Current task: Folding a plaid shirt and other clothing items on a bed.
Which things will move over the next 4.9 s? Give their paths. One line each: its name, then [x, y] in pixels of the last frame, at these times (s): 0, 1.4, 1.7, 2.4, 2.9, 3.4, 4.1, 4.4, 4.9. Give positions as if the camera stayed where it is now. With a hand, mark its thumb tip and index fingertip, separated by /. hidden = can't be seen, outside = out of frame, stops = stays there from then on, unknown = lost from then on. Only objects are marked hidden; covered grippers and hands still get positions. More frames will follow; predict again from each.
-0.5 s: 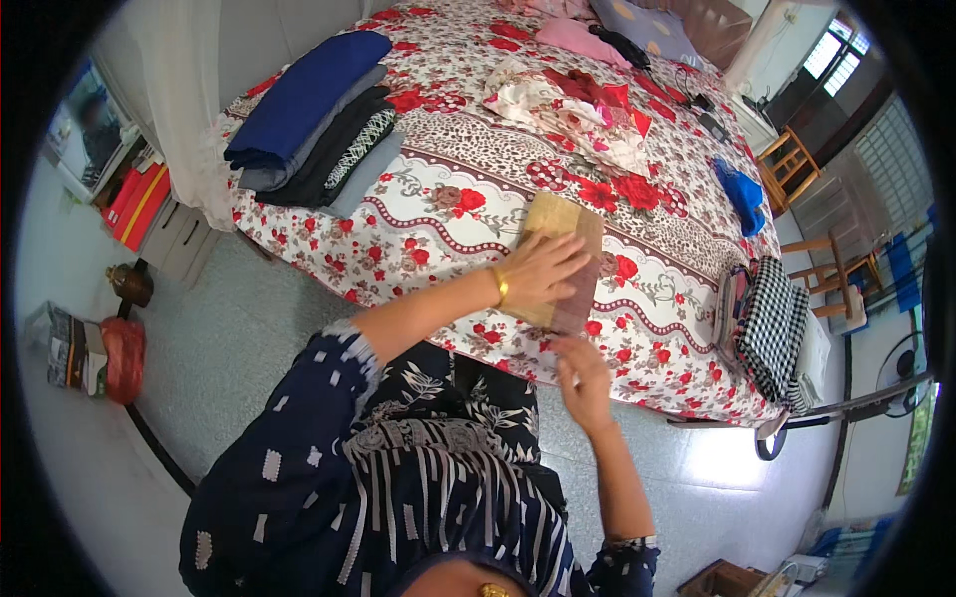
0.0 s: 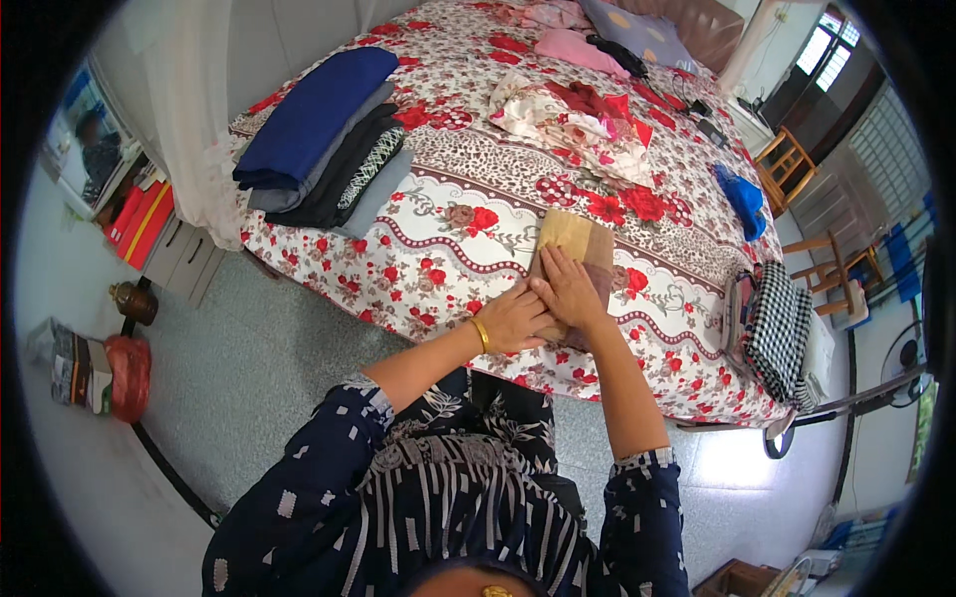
folded brown and yellow plaid cloth: [572, 278] [572, 278] [572, 278] [577, 287] [609, 211] [585, 277] [575, 282] [575, 282] [584, 282]
left hand: [538, 346]/[555, 315] [529, 340]/[551, 309] [545, 330]/[556, 299] [539, 309]/[522, 285] [556, 222]/[554, 210] [520, 296]/[531, 282] [577, 283]/[577, 252] [555, 264]/[543, 234] [551, 240]/[540, 216]
right hand: [532, 281]/[543, 251] [614, 349]/[618, 327] [544, 293]/[542, 270] [545, 239]/[533, 226] [664, 203]/[661, 196] [642, 346]/[636, 327] [587, 270]/[613, 258] [606, 280]/[633, 269] [642, 278]/[661, 269]

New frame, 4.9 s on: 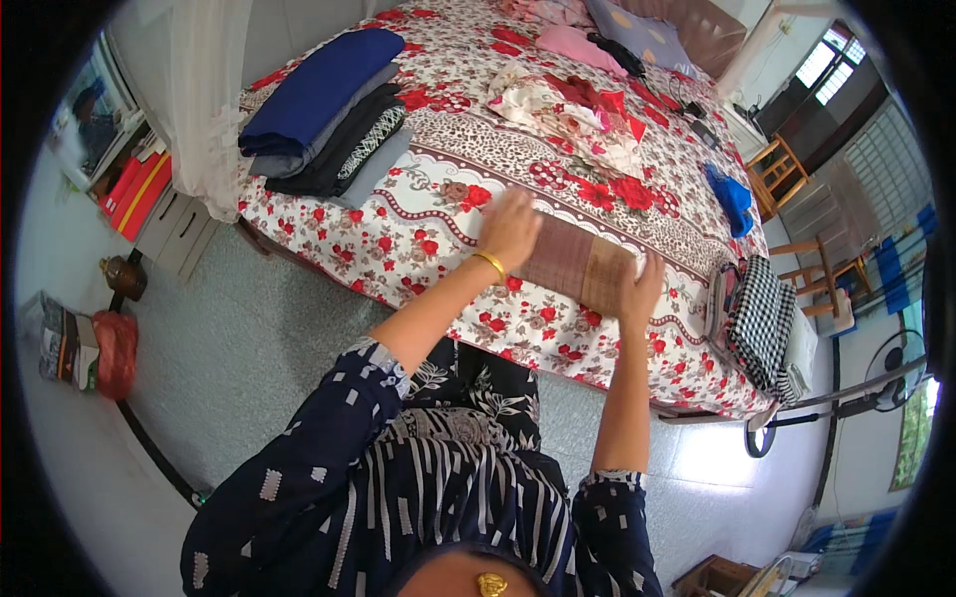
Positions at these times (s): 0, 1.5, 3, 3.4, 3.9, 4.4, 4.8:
folded brown and yellow plaid cloth: [568, 261] [571, 247] [545, 280] [544, 281] [573, 283] [686, 349] [835, 322]
left hand: [537, 219]/[527, 197] [530, 260]/[547, 249] [515, 253]/[516, 223] [463, 206]/[457, 187] [469, 213]/[461, 193] [604, 302]/[613, 276] [619, 317]/[629, 291]
right hand: [625, 259]/[644, 252] [616, 282]/[615, 270] [589, 288]/[616, 272] [567, 275]/[583, 246] [599, 295]/[602, 267] [716, 343]/[707, 334] [854, 326]/[849, 316]

